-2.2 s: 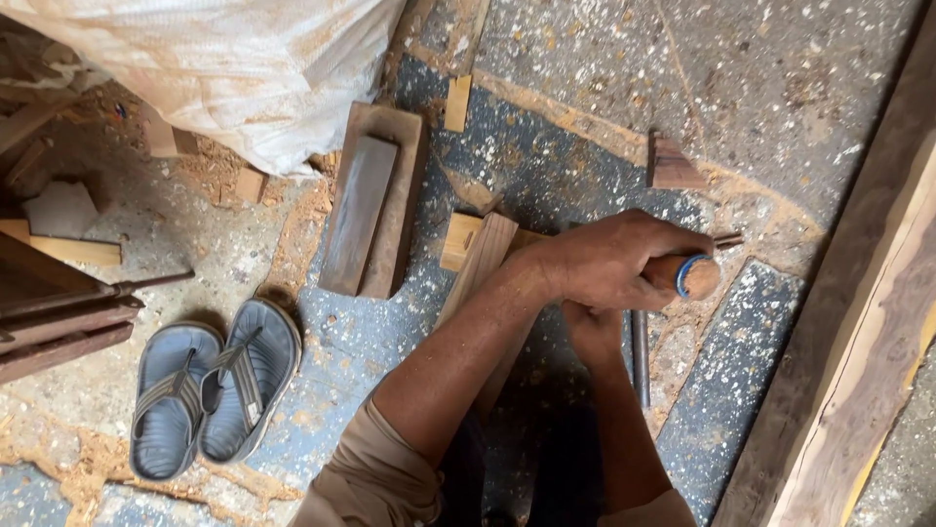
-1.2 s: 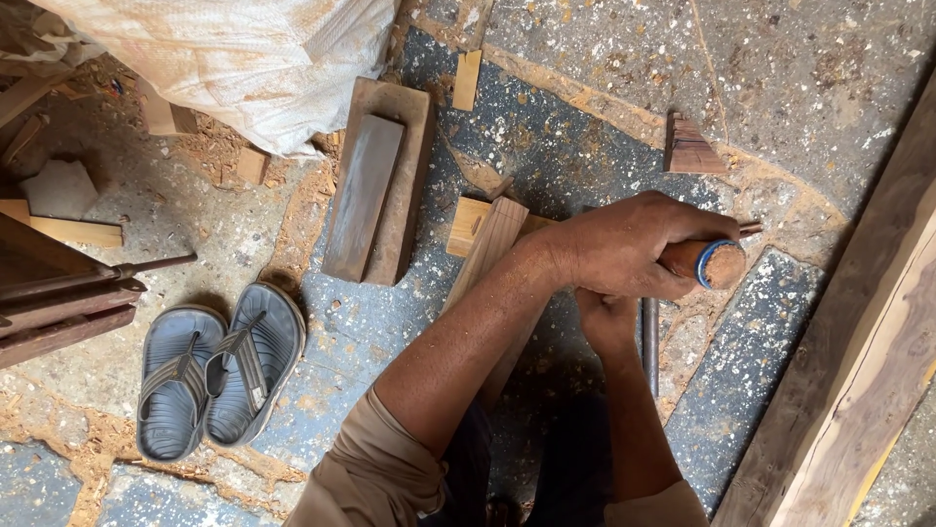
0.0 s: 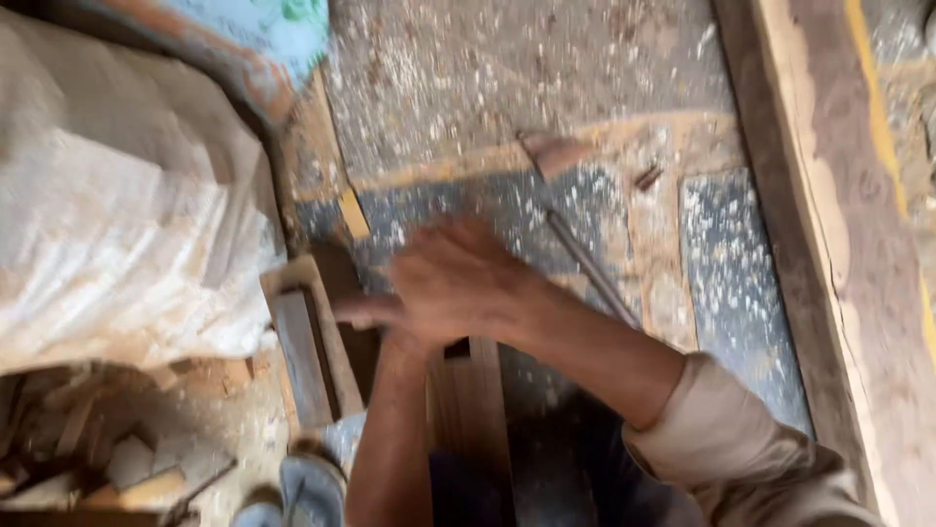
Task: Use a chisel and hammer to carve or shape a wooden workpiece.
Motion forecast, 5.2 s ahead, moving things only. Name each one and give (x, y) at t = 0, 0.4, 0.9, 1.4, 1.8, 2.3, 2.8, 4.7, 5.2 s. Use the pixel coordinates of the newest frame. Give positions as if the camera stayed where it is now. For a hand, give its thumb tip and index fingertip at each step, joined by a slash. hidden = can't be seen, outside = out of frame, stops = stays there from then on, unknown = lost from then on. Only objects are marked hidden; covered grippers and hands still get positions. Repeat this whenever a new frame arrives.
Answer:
wide chisel with wooden handle and blue rings: (497, 288) (491, 290) (482, 292) (478, 278) hidden hidden hidden (474, 392) (505, 395)
brown wooden plank with notched, angled end: (468, 395) (468, 395) (468, 395) (468, 395) (468, 395) (468, 395) (468, 395) (424, 409) (462, 419)
left hand: (504, 279)/(501, 269) (499, 291)/(490, 279) (524, 292)/(503, 291) (522, 288)/(509, 283) (542, 281)/(530, 273) (469, 313)/(461, 306) (447, 298)/(437, 289) unknown
right hand: (340, 344)/(442, 318) (382, 333)/(456, 312) (534, 208)/(507, 216) (512, 205)/(507, 206) (338, 304)/(419, 291) (344, 332)/(428, 298) (338, 313)/(402, 282) (446, 455)/(451, 424) (477, 473)/(488, 444)

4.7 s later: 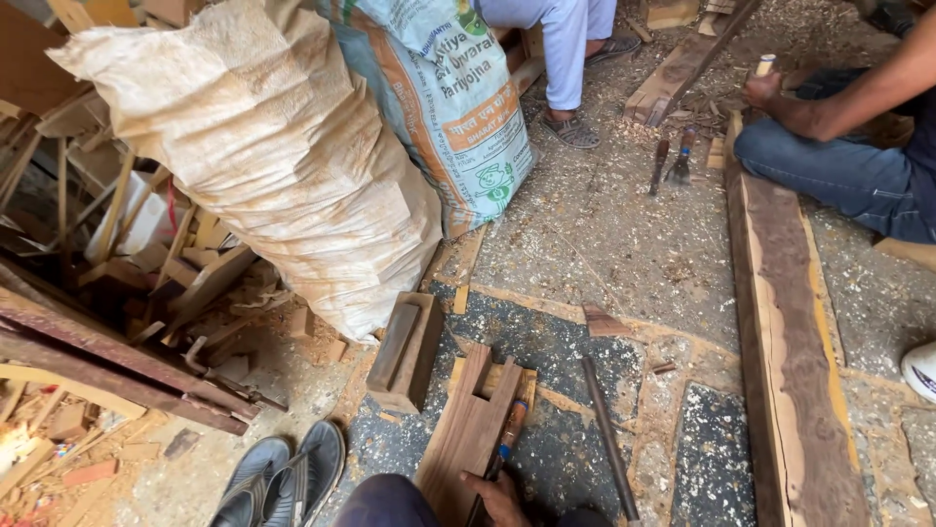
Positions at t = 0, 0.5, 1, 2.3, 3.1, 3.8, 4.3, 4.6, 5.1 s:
wide chisel with wooden handle and blue rings: (506, 446) (531, 432) (660, 470) (566, 441) (556, 434) (534, 362) (544, 391) (546, 392) (537, 370)
brown wooden plank with notched, angled end: (465, 439) (494, 434) hidden (490, 412) (490, 404) stops
right hand: (465, 474)/(476, 467) (487, 468)/(502, 467) (628, 488)/(626, 482) (560, 471)/(572, 435) (558, 461)/(566, 433) (537, 392)/(541, 368) (546, 424)/(551, 397) (545, 409)/(549, 385) (544, 397)/(546, 377)

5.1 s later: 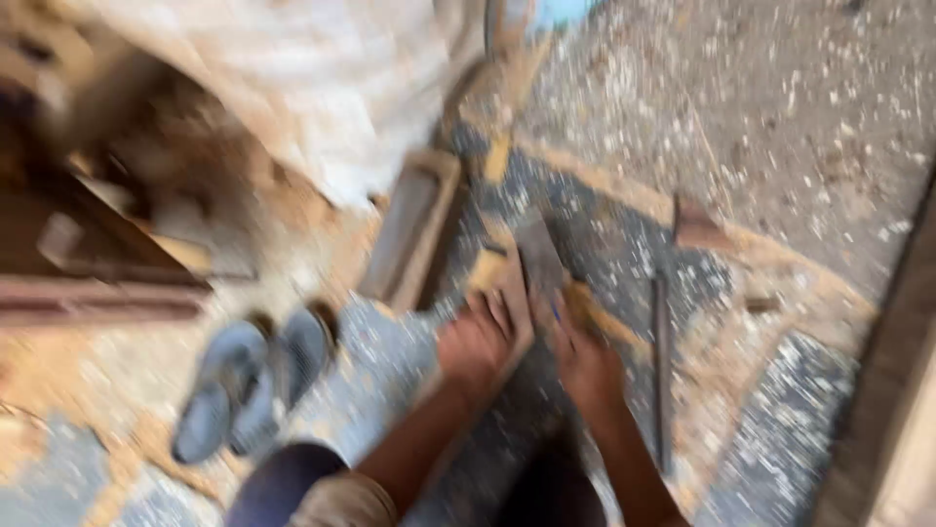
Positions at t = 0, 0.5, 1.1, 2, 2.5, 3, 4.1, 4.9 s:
wide chisel with wooden handle and blue rings: (553, 305) (559, 341) (554, 311) (568, 360) (558, 365) (614, 398) (478, 255) (486, 254)
dark metal rod: (661, 372) (661, 372) (661, 372) (661, 372) (661, 372) (661, 372) (690, 311) (577, 235)
brown wooden plank with notched, angled end: (475, 348) (470, 369) (463, 354) (467, 359) (466, 355) (483, 358) stops
left hand: (495, 299)/(479, 311) (492, 302)/(476, 315) (487, 306)/(472, 321) (487, 306)/(472, 320) (488, 306)/(474, 320) (507, 328)/(494, 302) (535, 262)/(512, 256) (494, 216)/(481, 231)
right hand: (562, 347)/(566, 315) (562, 361)/(566, 330) (567, 366)/(570, 325) (568, 387)/(570, 349) (561, 387)/(567, 350) (605, 425)/(591, 408) (658, 387)/(662, 391) (673, 366)/(678, 356)

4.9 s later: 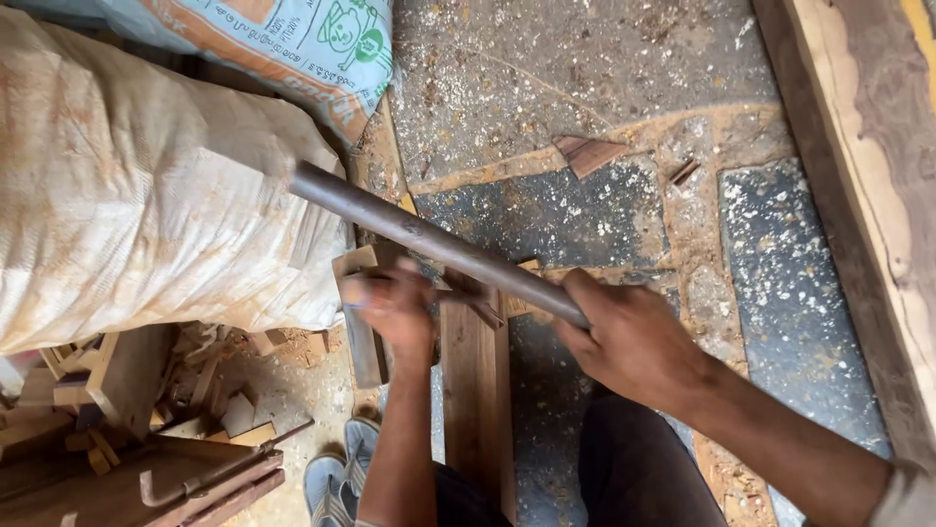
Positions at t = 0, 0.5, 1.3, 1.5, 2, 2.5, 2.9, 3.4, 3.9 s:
wide chisel with wooden handle and blue rings: (417, 294) (397, 305) (386, 311) (406, 304) (361, 301) (362, 301) (379, 295) hidden hidden
dark metal rod: (453, 252) (451, 290) (390, 292) (450, 305) (655, 327) (671, 356) stops
brown wooden plank with notched, angled end: (477, 388) (477, 388) (477, 388) (477, 388) (477, 388) (477, 388) (477, 388) (477, 388) (448, 355)
left hand: (407, 263)/(405, 278) (433, 280)/(437, 284) (416, 284)/(412, 279) (443, 279)/(433, 283) (375, 267)/(373, 278) (380, 265)/(377, 280) (405, 265)/(399, 286) (584, 370)/(576, 366) (491, 343)/(482, 317)
right hand: (568, 312)/(568, 304) (583, 319)/(576, 313) (564, 318)/(573, 320) (573, 318)/(564, 309) (680, 386)/(698, 386) (514, 288)/(468, 266) (555, 372)/(519, 346) unknown

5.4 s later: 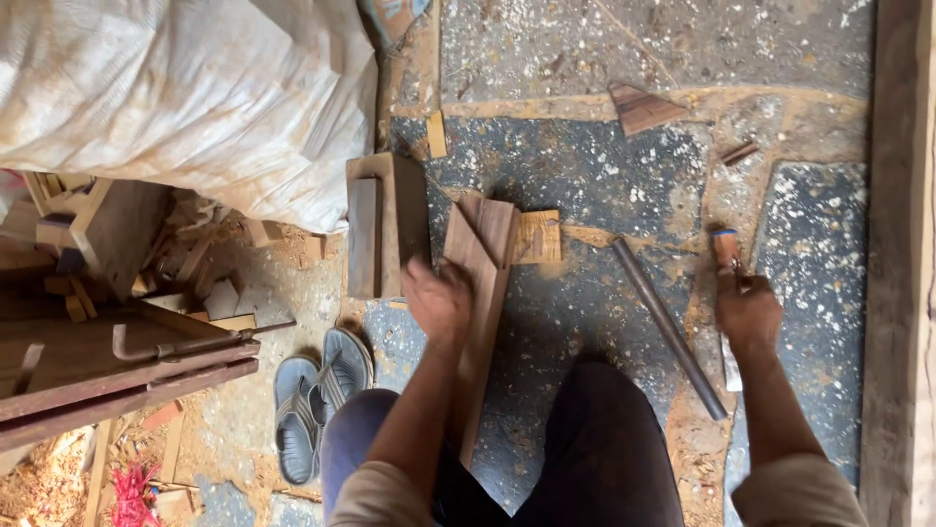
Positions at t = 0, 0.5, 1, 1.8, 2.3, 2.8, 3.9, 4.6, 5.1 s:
wide chisel with wooden handle and blue rings: (728, 300) (715, 309) (562, 326) (551, 304) (533, 270) (650, 261) hidden (706, 354) (804, 508)
brown wooden plank with notched, angled end: (474, 315) (452, 302) (455, 294) (444, 276) (439, 284) (433, 306) outside stops
right hand: (729, 271)/(745, 284) (722, 284)/(705, 274) (563, 365)/(568, 337) (559, 338)/(557, 299) (541, 305)/(537, 269) (640, 290)/(659, 271) unknown

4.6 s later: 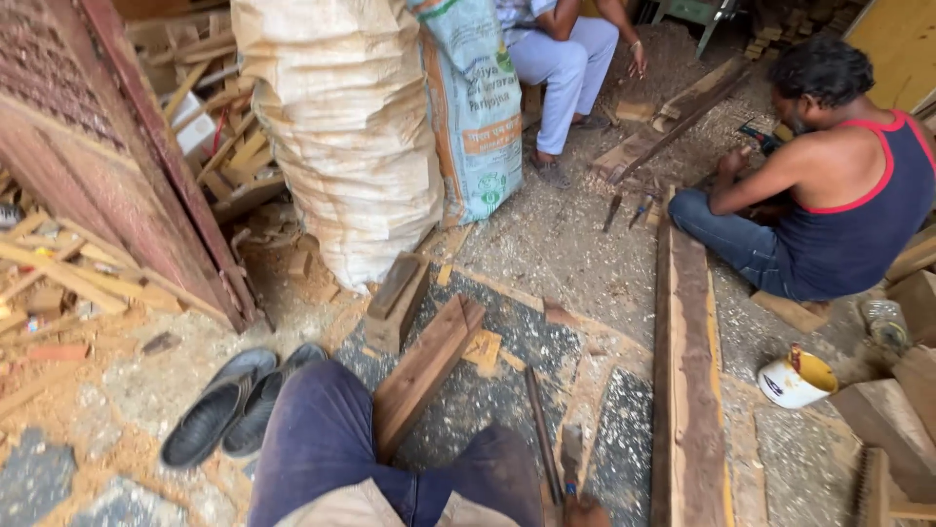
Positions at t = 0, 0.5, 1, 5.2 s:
wide chisel with wooden handle and blue rings: (572, 480) (588, 491) stops
brown wooden plank with notched, angled end: (424, 373) (424, 373) (405, 415) (400, 422)
right hand: (565, 477)/(576, 480) (525, 468)/(524, 454) (519, 407)/(513, 399) (452, 436)/(510, 382)

